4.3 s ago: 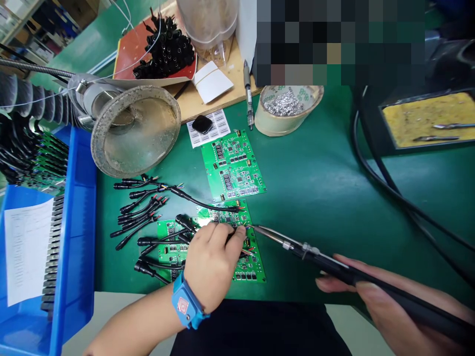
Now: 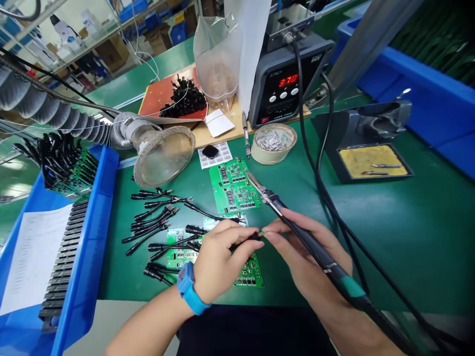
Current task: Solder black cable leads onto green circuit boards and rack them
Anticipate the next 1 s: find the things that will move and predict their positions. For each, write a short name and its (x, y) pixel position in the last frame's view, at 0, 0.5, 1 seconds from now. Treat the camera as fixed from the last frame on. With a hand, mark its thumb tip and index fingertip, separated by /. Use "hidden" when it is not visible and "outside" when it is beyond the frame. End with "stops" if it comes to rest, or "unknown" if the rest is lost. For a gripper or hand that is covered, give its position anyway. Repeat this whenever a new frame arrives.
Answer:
soldering iron: (312, 247) (309, 257) (360, 316)
black cable lead: (245, 240) (249, 239) (229, 267)
left hand: (259, 241)/(261, 234) (260, 238)/(265, 240) (250, 282)/(253, 272)
right hand: (270, 237)/(284, 211) (275, 253)/(288, 237) (356, 316)/(346, 301)

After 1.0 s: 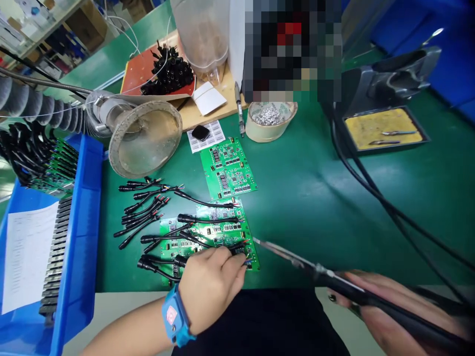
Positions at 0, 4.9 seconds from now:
right hand: (351, 293)/(343, 280) (368, 305)/(345, 297)

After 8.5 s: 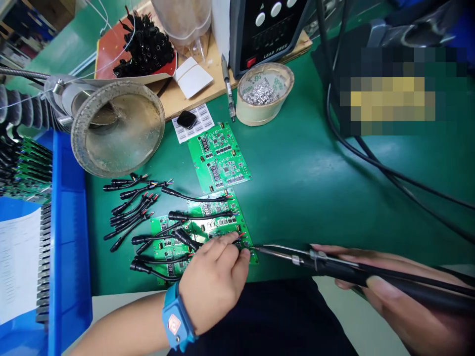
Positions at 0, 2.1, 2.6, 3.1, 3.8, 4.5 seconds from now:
green circuit board with leads: (224, 223) (230, 218) (234, 228) (234, 228) (243, 239) (236, 243)
black cable lead: (193, 242) (204, 225) (244, 234) (264, 229) (306, 218) hidden
left hand: (247, 261)/(251, 255) (265, 269)/(271, 253) unknown
right hand: (364, 273)/(337, 270) outside unknown

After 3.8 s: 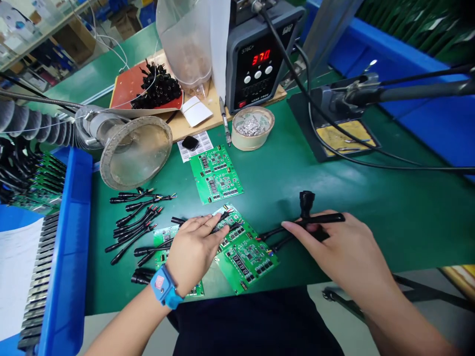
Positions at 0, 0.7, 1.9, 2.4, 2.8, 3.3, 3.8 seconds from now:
green circuit board with leads: (242, 252) (235, 255) (231, 253) (223, 249) (223, 249) (223, 249) hidden
green circuit board with leads: (167, 252) (167, 252) (167, 252) (167, 252) (167, 294) (166, 294) (214, 283)
black cable lead: (301, 235) hidden (310, 225) (310, 225) (310, 225) (310, 225) hidden
left hand: (222, 239)/(231, 228) (252, 217)/(267, 205) (193, 220)/(194, 219) outside/(171, 351) (186, 316)/(184, 291) (151, 286)/(148, 260) (199, 284)/(209, 253)
right hand: (285, 225)/(304, 229) (252, 271)/(251, 241) (251, 244)/(247, 222) (144, 290)/(134, 258) (167, 278)/(141, 269) (199, 247)/(202, 242) (267, 199)/(272, 209)

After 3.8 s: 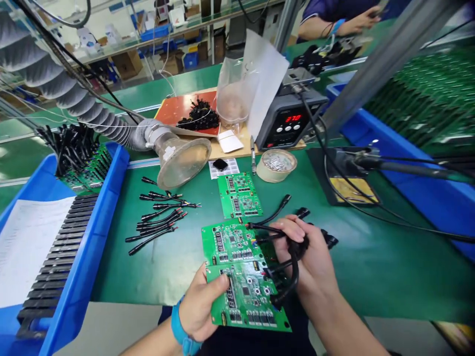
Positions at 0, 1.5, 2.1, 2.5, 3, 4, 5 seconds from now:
green circuit board with leads: (243, 277) (266, 262) (234, 274) (148, 297) outside (98, 196) (83, 194)
left hand: (229, 276)/(234, 255) (268, 244)/(252, 228) (217, 248)/(197, 223) (129, 279)/(123, 253) outside (97, 206)/(84, 204) (75, 197)/(51, 192)
right hand: (298, 216)/(300, 225) (297, 255)/(305, 263) (327, 267)/(281, 203) (228, 229)/(176, 219) (9, 279)/(33, 259) (103, 188)/(107, 183) (140, 249)/(133, 243)

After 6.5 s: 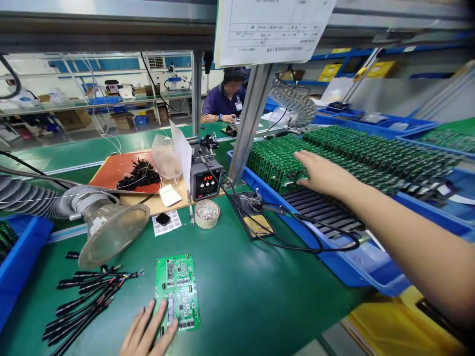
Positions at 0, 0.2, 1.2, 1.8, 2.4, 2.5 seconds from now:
green circuit board without leads: hidden (177, 293) (165, 266) stops
stack of green circuit boards: (286, 170) (279, 174) (314, 199) (214, 334) (191, 330) (190, 336)
right hand: (290, 170)/(292, 157) (276, 170)/(277, 162) (289, 251)/(294, 208) outside/(223, 299) outside/(203, 312) outside/(200, 306)

